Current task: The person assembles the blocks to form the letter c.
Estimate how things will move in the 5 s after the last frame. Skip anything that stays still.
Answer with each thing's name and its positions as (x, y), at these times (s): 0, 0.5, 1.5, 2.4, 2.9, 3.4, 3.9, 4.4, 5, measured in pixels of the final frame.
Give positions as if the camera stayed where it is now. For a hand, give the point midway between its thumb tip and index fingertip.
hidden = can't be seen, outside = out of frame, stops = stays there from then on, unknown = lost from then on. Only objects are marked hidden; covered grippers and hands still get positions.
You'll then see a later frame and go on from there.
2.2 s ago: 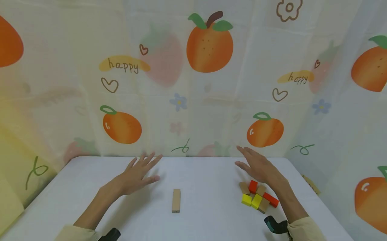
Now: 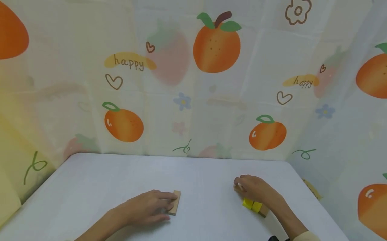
short plain wooden block: (239, 189) (235, 185) (203, 185) (189, 186) (187, 185) stops
left hand: (168, 213) (170, 209) (169, 211) (173, 207) (173, 203) stops
right hand: (233, 189) (229, 184) (199, 183) (185, 185) stops

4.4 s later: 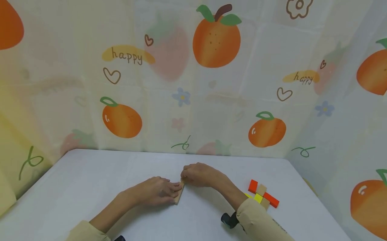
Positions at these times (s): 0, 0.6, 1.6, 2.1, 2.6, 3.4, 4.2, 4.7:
right hand: (182, 180) (183, 181) (186, 181) (184, 180) (186, 181) (222, 180) (247, 187) (244, 186)

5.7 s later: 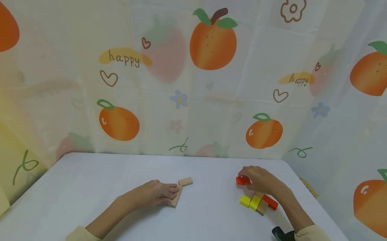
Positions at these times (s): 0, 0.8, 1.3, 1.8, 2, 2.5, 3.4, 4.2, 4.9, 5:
red block: (243, 181) (201, 199) (179, 214) (176, 213) stops
right hand: (237, 183) (199, 201) (179, 215) (175, 214) (175, 214) (174, 215) stops

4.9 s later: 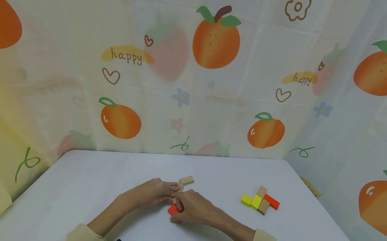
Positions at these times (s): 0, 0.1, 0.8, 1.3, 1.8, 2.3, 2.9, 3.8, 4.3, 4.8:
short plain wooden block: (261, 191) (261, 191) (261, 191) (261, 191) (261, 191) (260, 191) (256, 190) (254, 188) (255, 188) (251, 182)
right hand: (173, 214) (173, 214) (175, 212) (198, 194) (229, 187) (254, 189) (253, 193) (249, 188) (251, 190) (247, 185)

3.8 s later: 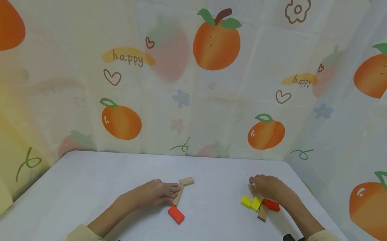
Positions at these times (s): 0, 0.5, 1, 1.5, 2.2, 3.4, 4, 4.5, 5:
short plain wooden block: (253, 189) (255, 189) (251, 183) (241, 176) (218, 173) (199, 180) stops
right hand: (248, 189) (251, 191) (247, 186) (236, 175) (216, 173) (198, 179) stops

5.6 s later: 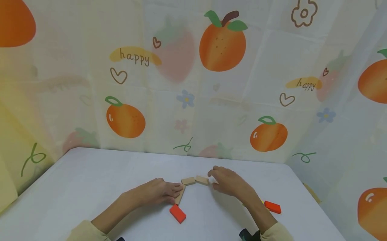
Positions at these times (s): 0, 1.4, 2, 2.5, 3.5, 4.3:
red block: (273, 207) (273, 207) (271, 206) (272, 206) (264, 199) (229, 205)
right hand: (208, 181) (251, 195) (265, 206) (266, 209) (259, 202) (225, 206)

